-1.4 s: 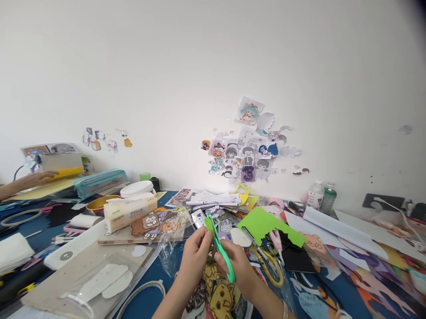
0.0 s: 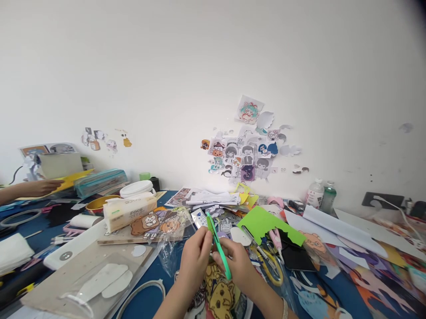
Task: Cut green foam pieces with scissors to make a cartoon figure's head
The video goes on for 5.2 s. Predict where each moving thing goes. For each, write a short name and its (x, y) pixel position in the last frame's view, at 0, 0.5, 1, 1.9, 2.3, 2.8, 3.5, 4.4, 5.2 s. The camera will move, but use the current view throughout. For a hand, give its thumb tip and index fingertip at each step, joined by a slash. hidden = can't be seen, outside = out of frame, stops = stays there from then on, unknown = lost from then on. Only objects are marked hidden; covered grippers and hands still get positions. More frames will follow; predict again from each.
small green foam piece: (210, 226) (211, 226) (214, 227) (218, 227) (217, 228) (217, 229) (217, 229) (216, 230) (215, 234)
right hand: (210, 255)/(217, 259) (209, 261)/(211, 260) (210, 260)/(214, 260) (212, 255)/(208, 250) (212, 257)/(210, 256) (211, 256)/(211, 257) (210, 256)/(211, 256) (212, 254)/(211, 252) (211, 259)/(206, 250)

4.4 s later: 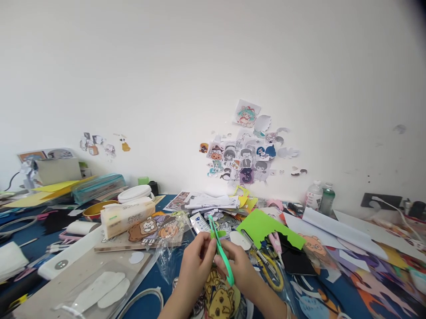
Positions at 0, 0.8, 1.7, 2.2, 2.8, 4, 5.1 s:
mint green scissors: (220, 250) (220, 252) (218, 250) (219, 252) (218, 250) (231, 242) (233, 242)
small green foam piece: (215, 235) (214, 239) (213, 239) (213, 240) (212, 238) (222, 241) hidden
left hand: (214, 240)/(213, 248) (210, 236)/(212, 246) (211, 238)/(211, 246) (212, 237)/(212, 248) (210, 234)/(210, 246) (221, 242)/(222, 252) (221, 246)/(221, 255)
right hand: (211, 260)/(210, 258) (210, 265)/(205, 256) (209, 262)/(206, 253) (209, 262)/(205, 251) (210, 260)/(210, 258) (223, 245)/(224, 233) (226, 245)/(223, 233)

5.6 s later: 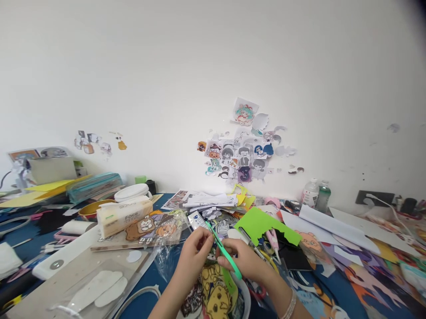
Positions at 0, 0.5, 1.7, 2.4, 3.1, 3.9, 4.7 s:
left hand: (212, 234)/(211, 245) (213, 236)/(212, 247) (213, 232)/(211, 233) (210, 231)/(216, 234) (212, 232)/(213, 246) (211, 228)/(210, 243) (209, 227)/(209, 238)
right hand: (220, 262)/(216, 261) (215, 261)/(221, 262) (213, 255)/(216, 255) (208, 261)/(215, 262) (211, 258)/(217, 261) (213, 250)/(208, 264) (214, 248)/(208, 270)

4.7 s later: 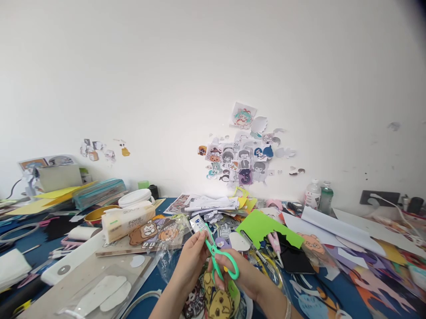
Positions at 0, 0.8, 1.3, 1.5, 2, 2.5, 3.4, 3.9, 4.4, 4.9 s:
mint green scissors: (218, 254) (228, 250) (227, 249) (227, 248) (231, 245) (233, 239) (234, 241) (225, 252) stops
green-haired cartoon figure head: hidden hidden hidden hidden hidden (217, 259) (217, 259) (221, 264) stops
left hand: (210, 230)/(210, 241) (197, 228)/(197, 238) (219, 237)/(219, 252) (219, 237)/(219, 251) (221, 238)/(221, 250) (214, 233)/(214, 243) (214, 255)/(203, 264) (219, 260)/(208, 263) (221, 263)/(218, 268) (219, 261)/(213, 268)
right hand: (215, 251)/(210, 274) (215, 264)/(216, 255) (223, 249)/(223, 244) (226, 247)/(225, 240) (222, 245)/(225, 243) (218, 243)/(226, 239) (223, 245)/(225, 236) (227, 258)/(219, 249) stops

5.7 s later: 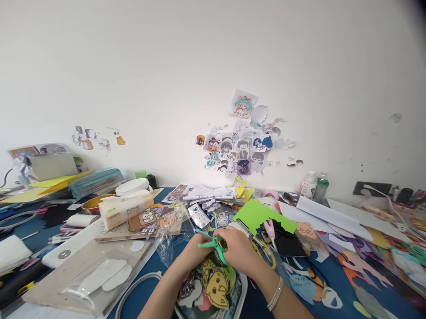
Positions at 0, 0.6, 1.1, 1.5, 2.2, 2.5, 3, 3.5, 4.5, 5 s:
mint green scissors: (217, 245) (217, 245) (214, 246) (217, 242) (217, 243) (222, 237) (218, 242) (228, 228) (231, 227) (231, 226)
green-haired cartoon figure head: hidden hidden hidden hidden hidden (218, 251) (219, 251) (220, 250) (215, 229) (215, 226)
left hand: (220, 244)/(211, 251) (218, 245)/(209, 250) (218, 244)/(210, 250) (215, 247)/(210, 248) (215, 245)/(211, 247) (214, 247)/(208, 247) (213, 246)/(215, 249) (216, 247)/(207, 247) (215, 226)/(210, 233) (217, 225)/(214, 231)
right hand: (224, 249)/(215, 241) (224, 247)/(215, 237) (226, 248)/(215, 241) (226, 245)/(217, 236) (225, 246)/(216, 236) (225, 240)/(220, 233) (226, 247)/(217, 238) (231, 233)/(226, 222) (224, 231)/(225, 226) (225, 229)/(225, 223)

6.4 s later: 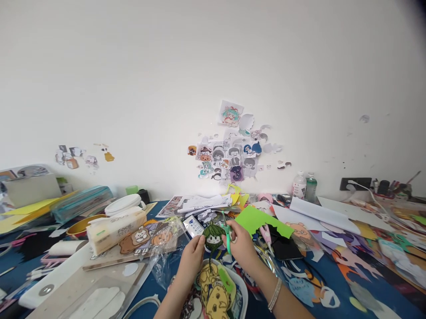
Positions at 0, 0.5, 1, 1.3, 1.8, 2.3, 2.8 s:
mint green scissors: (228, 234) (237, 226) (231, 231) (229, 233) (230, 232) (233, 230) (234, 231)
right hand: (224, 236)/(223, 226) (225, 227)/(228, 224) (220, 235)/(224, 230) (219, 238)/(222, 231) (220, 237)/(223, 231) (220, 233)/(225, 228) (224, 232)/(226, 232)

